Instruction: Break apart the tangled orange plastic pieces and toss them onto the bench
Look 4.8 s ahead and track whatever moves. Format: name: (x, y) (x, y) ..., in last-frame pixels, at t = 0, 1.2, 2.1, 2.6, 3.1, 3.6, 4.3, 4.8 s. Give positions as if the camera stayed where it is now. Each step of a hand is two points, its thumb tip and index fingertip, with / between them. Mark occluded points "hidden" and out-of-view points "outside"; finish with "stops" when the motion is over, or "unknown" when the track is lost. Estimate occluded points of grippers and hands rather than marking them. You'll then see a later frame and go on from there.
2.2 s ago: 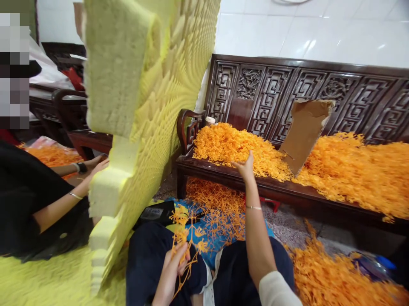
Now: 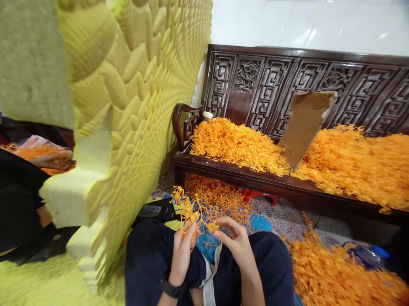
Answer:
orange plastic branched sprig: (192, 214) (180, 224) (201, 223) (240, 266) (192, 237) (198, 208) (247, 263) (217, 239)
left hand: (197, 222)/(199, 234) (188, 234)/(190, 248) (201, 235)/(201, 248) (223, 276)/(225, 284) (189, 247)/(191, 253) (197, 222)/(196, 231) (240, 275)/(241, 297) unknown
right hand: (215, 232)/(214, 225) (295, 167)/(295, 160) (209, 204)/(207, 203) (260, 213)/(254, 213) unknown

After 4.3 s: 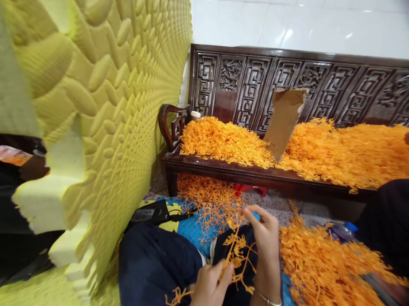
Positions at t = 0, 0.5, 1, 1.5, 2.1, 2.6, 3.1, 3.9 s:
orange plastic branched sprig: (236, 251) (208, 232) (183, 216) (194, 216) (200, 222) (228, 247) (176, 224) (183, 218)

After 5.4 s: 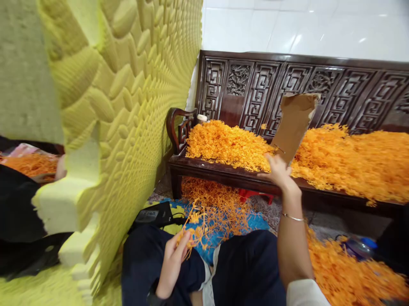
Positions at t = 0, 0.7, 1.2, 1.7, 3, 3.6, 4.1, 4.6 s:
orange plastic branched sprig: (193, 229) (192, 224) (223, 258) (187, 242) (201, 231) (195, 228) (197, 234) (217, 233)
small orange plastic piece: hidden hidden (249, 192) (285, 127) hidden hidden hidden hidden
left hand: (192, 232)/(190, 245) (194, 229)/(189, 244) (209, 259)/(212, 274) (184, 244)/(184, 256) (201, 244)/(201, 255) (195, 239)/(196, 246) (195, 239)/(195, 247) (213, 248)/(217, 249)
right hand: (252, 169)/(254, 164) (196, 226)/(193, 209) (261, 193)/(258, 197) (248, 153)/(248, 149) (212, 201)/(215, 204) (228, 203)/(223, 199) (208, 237)/(207, 232) (230, 202)/(233, 208)

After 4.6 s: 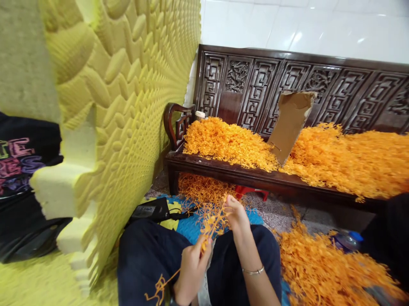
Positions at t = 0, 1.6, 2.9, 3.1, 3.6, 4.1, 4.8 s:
orange plastic branched sprig: (212, 225) (169, 223) (190, 217) (207, 227) (235, 248) (201, 220) (189, 216)
left hand: (208, 239)/(213, 241) (172, 232)/(174, 242) (190, 225)/(194, 232) (205, 235)/(209, 241) unknown
right hand: (226, 196)/(228, 201) (253, 146)/(246, 146) (210, 198)/(212, 201) (224, 195)/(227, 204) (284, 206)/(280, 208) (247, 158)/(250, 149) (195, 216)/(193, 215)

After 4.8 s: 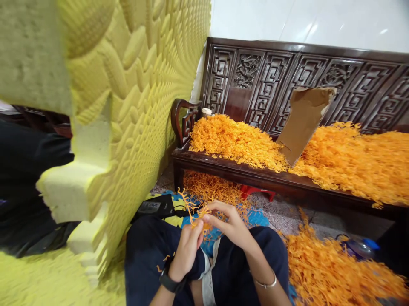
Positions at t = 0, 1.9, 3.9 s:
orange plastic branched sprig: (197, 216) (203, 217) (183, 215)
left hand: (202, 218)/(199, 243) (193, 210)/(209, 216) (185, 217)/(191, 215)
right hand: (204, 217)/(201, 215) (262, 140)/(272, 133) unknown

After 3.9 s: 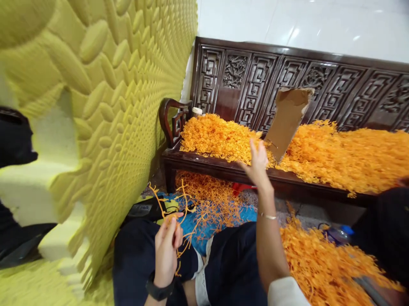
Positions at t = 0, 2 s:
orange plastic branched sprig: (173, 217) (187, 213)
left hand: (174, 218)/(181, 216) (179, 201)/(192, 203)

